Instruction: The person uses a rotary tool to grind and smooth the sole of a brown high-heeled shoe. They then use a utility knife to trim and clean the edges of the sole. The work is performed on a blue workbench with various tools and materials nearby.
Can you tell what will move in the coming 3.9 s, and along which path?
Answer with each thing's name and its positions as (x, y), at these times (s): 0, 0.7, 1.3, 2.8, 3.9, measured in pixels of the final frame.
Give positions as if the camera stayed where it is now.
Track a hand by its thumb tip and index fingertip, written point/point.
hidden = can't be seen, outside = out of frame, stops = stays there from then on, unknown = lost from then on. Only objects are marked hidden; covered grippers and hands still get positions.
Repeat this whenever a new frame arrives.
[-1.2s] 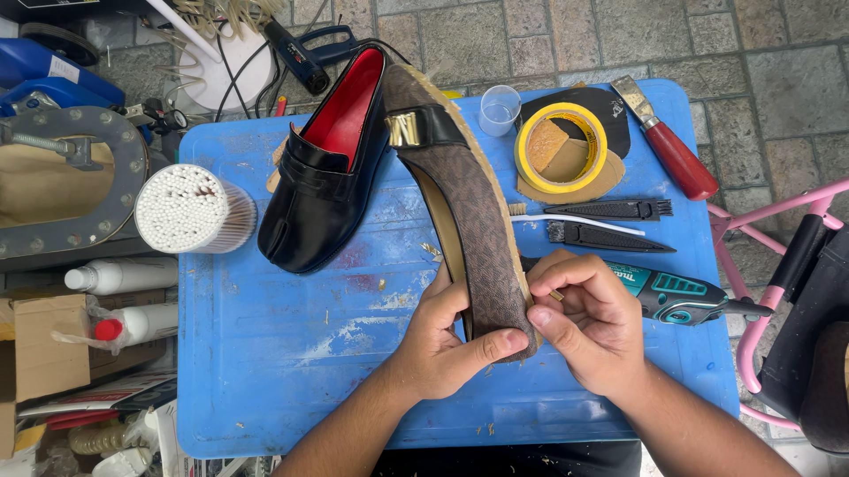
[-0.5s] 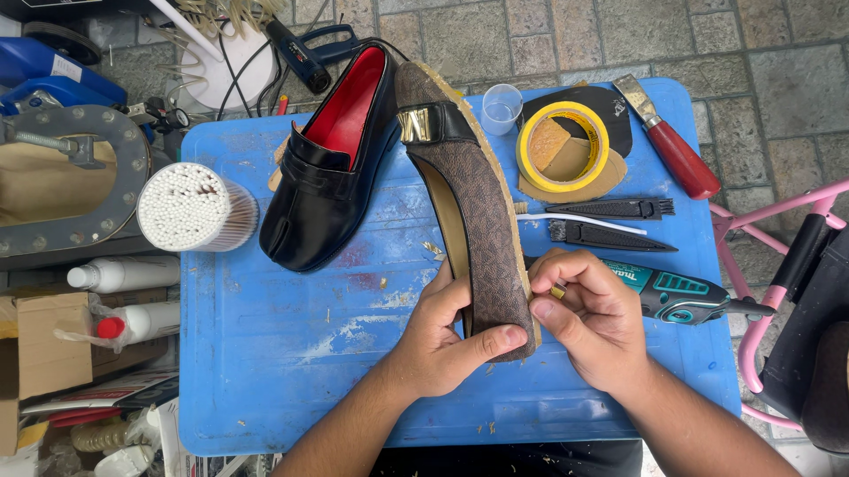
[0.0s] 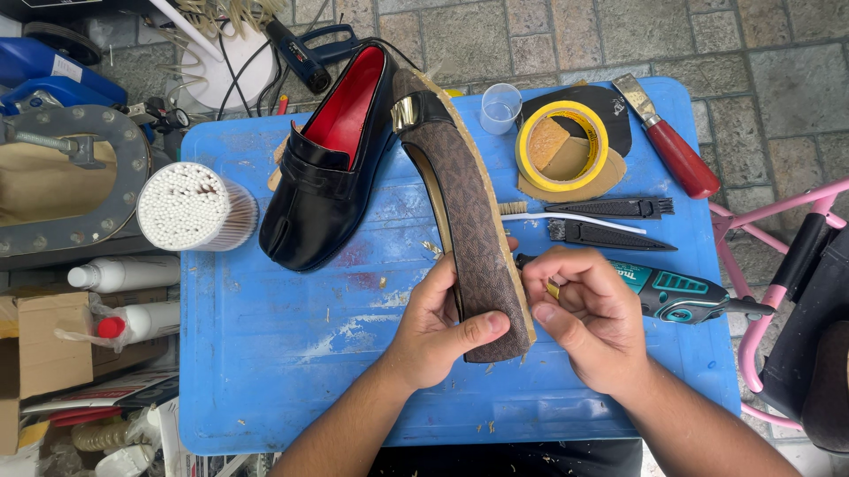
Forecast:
brown patterned shoe with gold buckle: (466, 212) (377, 245) (375, 245) (392, 242) (372, 238)
small yellow-edged blade: (550, 288) (536, 307) (525, 293) (532, 288) (521, 289)
left hand: (504, 322)/(501, 248) (495, 313)/(454, 243) (482, 299)/(453, 238) (513, 319)/(493, 272) (485, 297)/(466, 247)
right hand: (540, 311)/(540, 274) (547, 315)/(552, 295) (532, 305)/(539, 293) (541, 299)/(551, 289) (526, 298)/(537, 288)

